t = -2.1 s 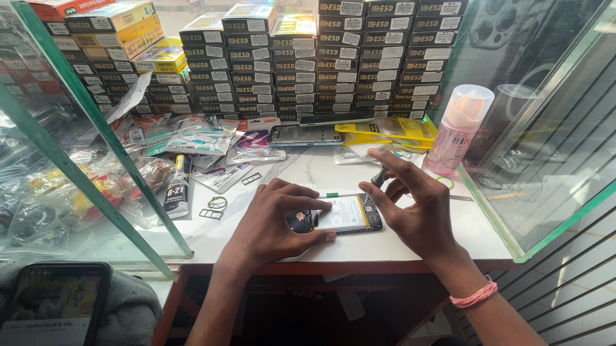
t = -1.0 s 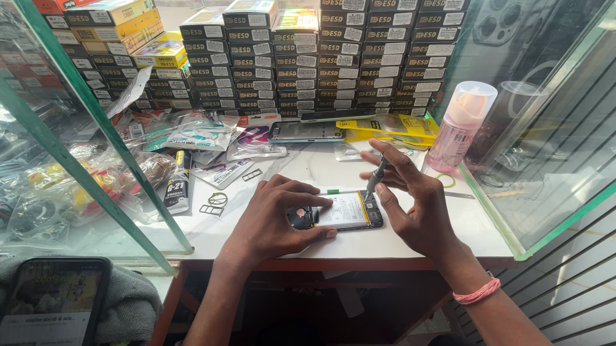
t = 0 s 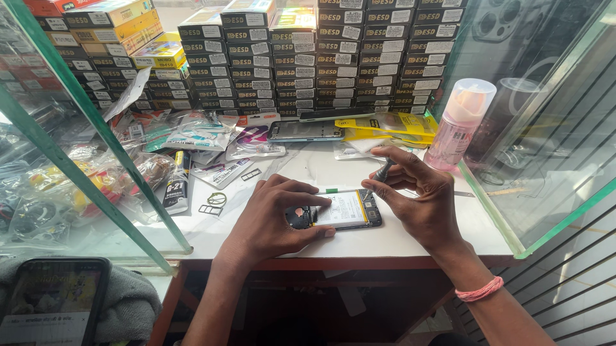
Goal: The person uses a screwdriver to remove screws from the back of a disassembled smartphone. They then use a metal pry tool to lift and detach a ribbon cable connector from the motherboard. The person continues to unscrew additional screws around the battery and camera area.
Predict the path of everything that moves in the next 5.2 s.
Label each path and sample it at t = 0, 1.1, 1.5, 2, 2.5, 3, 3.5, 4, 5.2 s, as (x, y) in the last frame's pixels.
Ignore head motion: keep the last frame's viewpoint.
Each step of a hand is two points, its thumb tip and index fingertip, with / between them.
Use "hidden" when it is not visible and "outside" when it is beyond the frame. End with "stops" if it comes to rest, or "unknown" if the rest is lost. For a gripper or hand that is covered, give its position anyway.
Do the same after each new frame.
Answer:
precision screwdriver: (381, 174) (392, 162) (393, 163) (355, 136) (335, 140) (334, 142) (360, 129) (412, 167) (412, 174)
left hand: (332, 235)/(326, 206) (290, 186)/(298, 158) (291, 184)/(296, 168) (288, 183)/(291, 169) (288, 184)/(289, 172) stops
right hand: (367, 186)/(372, 150) (381, 168)/(399, 127) (382, 168)/(401, 128) (354, 142)/(367, 106) (332, 144)/(341, 113) (332, 147)/(342, 121) (363, 135)/(375, 108) (412, 166)/(422, 146) (410, 178)/(423, 151)

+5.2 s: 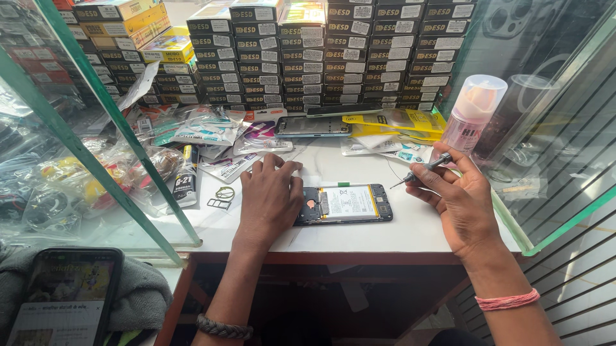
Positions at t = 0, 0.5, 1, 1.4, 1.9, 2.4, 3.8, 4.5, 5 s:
precision screwdriver: (423, 170) (425, 168) (415, 176) (409, 184) (425, 175) (423, 173) (405, 166) (414, 168) (419, 165)
left hand: (295, 180)/(296, 169) (295, 181)/(296, 169) (296, 182)/(296, 169) (296, 182)/(296, 171) (297, 181)/(297, 170) (296, 182)/(296, 170) (297, 181)/(296, 169) (297, 181)/(296, 170) (342, 228)/(324, 186)
right hand: (420, 174)/(433, 147) (424, 167)/(437, 147) (413, 177)/(421, 146) (408, 185)/(411, 149) (422, 174)/(436, 146) (420, 174)/(436, 150) (404, 162)/(418, 146) (410, 164)/(426, 147) (416, 160)/(433, 144)

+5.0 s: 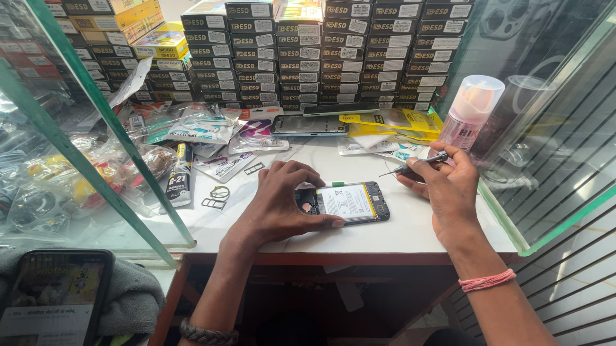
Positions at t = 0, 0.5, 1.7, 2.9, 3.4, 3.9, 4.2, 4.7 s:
precision screwdriver: (416, 166) (415, 154) (404, 159) (410, 155) (410, 154) (407, 155) (406, 156) (403, 158)
right hand: (413, 161)/(430, 145) (412, 153)/(429, 132) (402, 157)/(416, 136) (403, 154)/(426, 126) (403, 155)/(428, 122) (401, 156)/(425, 123) (398, 157)/(422, 124) (397, 158)/(420, 127)

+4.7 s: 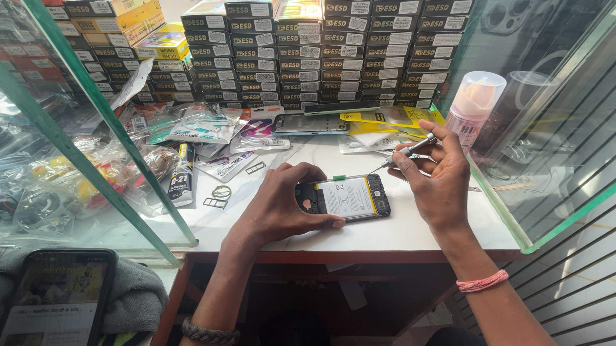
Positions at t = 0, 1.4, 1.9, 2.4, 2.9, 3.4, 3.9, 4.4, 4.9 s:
precision screwdriver: (402, 156) (400, 159) (401, 160) (402, 159) (405, 157) (399, 160) (399, 160) (389, 161) (389, 161)
left hand: (340, 228)/(320, 182) (387, 221)/(359, 172) (387, 220)/(366, 181) (387, 221)/(365, 187) (388, 224)/(363, 178) (389, 223)/(360, 185) stops
right hand: (396, 156)/(419, 125) (393, 161)/(412, 129) (392, 162)/(411, 128) (395, 160)/(418, 125) (398, 158)/(423, 124) (390, 163)/(411, 127) (389, 163)/(411, 127) (382, 167)/(395, 121) (381, 169)/(392, 124)

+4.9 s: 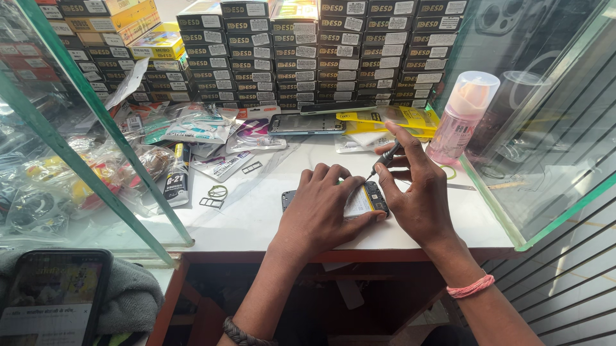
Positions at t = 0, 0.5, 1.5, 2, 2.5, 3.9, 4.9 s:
left hand: (383, 220)/(357, 183) (383, 219)/(359, 181) (383, 220)/(359, 183) (384, 220)/(357, 182) (383, 220)/(356, 182) (341, 232)/(320, 169) (324, 232)/(300, 191)
right hand: (378, 168)/(389, 122) (372, 168)/(383, 124) (380, 159)/(380, 116) (368, 159)/(378, 122) (373, 157)/(382, 121) (370, 161)/(380, 119) (380, 160)/(378, 114)

